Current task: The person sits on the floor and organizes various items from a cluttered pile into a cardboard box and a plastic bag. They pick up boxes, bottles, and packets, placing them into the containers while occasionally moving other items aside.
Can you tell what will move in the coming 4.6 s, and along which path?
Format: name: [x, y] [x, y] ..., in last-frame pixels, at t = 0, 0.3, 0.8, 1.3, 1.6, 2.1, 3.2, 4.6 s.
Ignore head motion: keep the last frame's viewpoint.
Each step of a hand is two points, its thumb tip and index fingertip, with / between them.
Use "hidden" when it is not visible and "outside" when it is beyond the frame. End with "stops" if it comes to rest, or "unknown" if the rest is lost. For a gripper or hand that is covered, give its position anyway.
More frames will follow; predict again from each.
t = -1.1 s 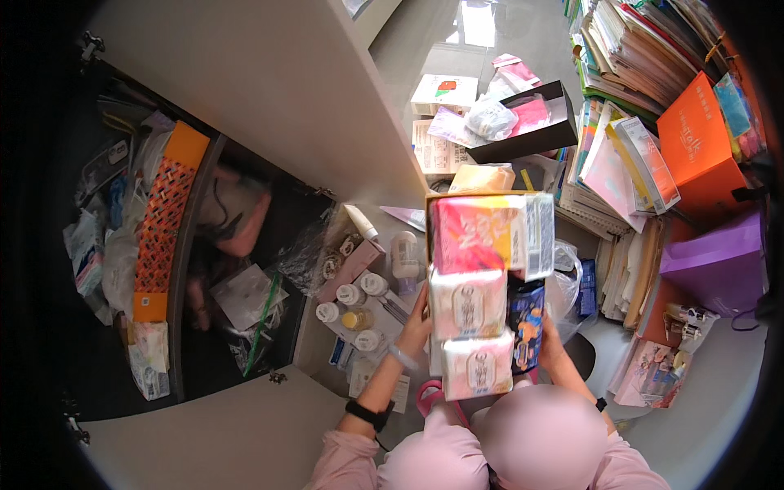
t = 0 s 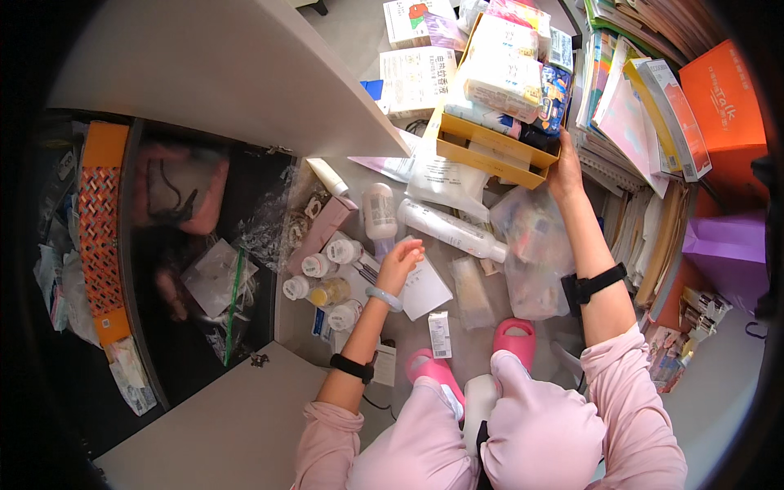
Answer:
clear plastic bag with small packets: [535, 249] [530, 266] [549, 290] [526, 275] [537, 286] [535, 278] [513, 398] [436, 322]
dark blue sanitary pad pack: [598, 270] [598, 270] [598, 270] [576, 253] [570, 253] [553, 297] [633, 312] [558, 276]
white wipes packet with blue logo: hidden hidden hidden hidden hidden hidden [446, 366] [403, 289]
left hand: [415, 248]/[419, 240] [418, 280]/[421, 274] [506, 312]/[498, 285] [452, 268]/[453, 258] [514, 298]/[514, 273] [483, 280]/[478, 269] [370, 437]/[391, 341] [355, 365]/[342, 312]
right hand: [564, 128]/[551, 126] [550, 231]/[579, 197] [492, 349]/[483, 332] [552, 260]/[598, 231] [558, 260]/[589, 233] [544, 306]/[553, 275] [628, 313]/[655, 285] [406, 275]/[408, 264]

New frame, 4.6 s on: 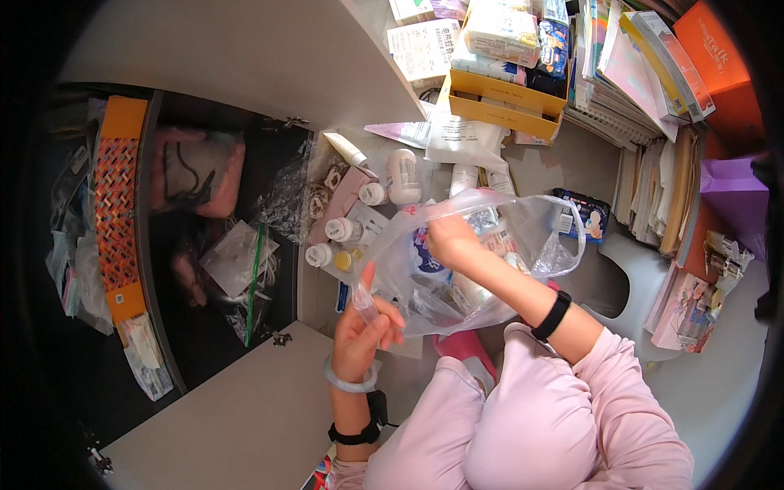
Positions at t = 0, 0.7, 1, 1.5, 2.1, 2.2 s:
clear plastic bag with small packets: [466, 267] [459, 269] [463, 265] [459, 254] [485, 250] [477, 254]
white wipes packet with blue logo: [428, 251] [506, 273] [597, 161] [576, 168] stops
left hand: [383, 317]/[367, 266] [372, 315]/[333, 272] [398, 310]/[330, 265] [373, 292]/[359, 248] [400, 359]/[411, 298] [396, 352]/[398, 289]
right hand: [430, 236]/[431, 226] [526, 266]/[523, 253] [622, 180]/[617, 177] [588, 192]/[587, 185] [442, 271]/[434, 248] [442, 268]/[432, 246]

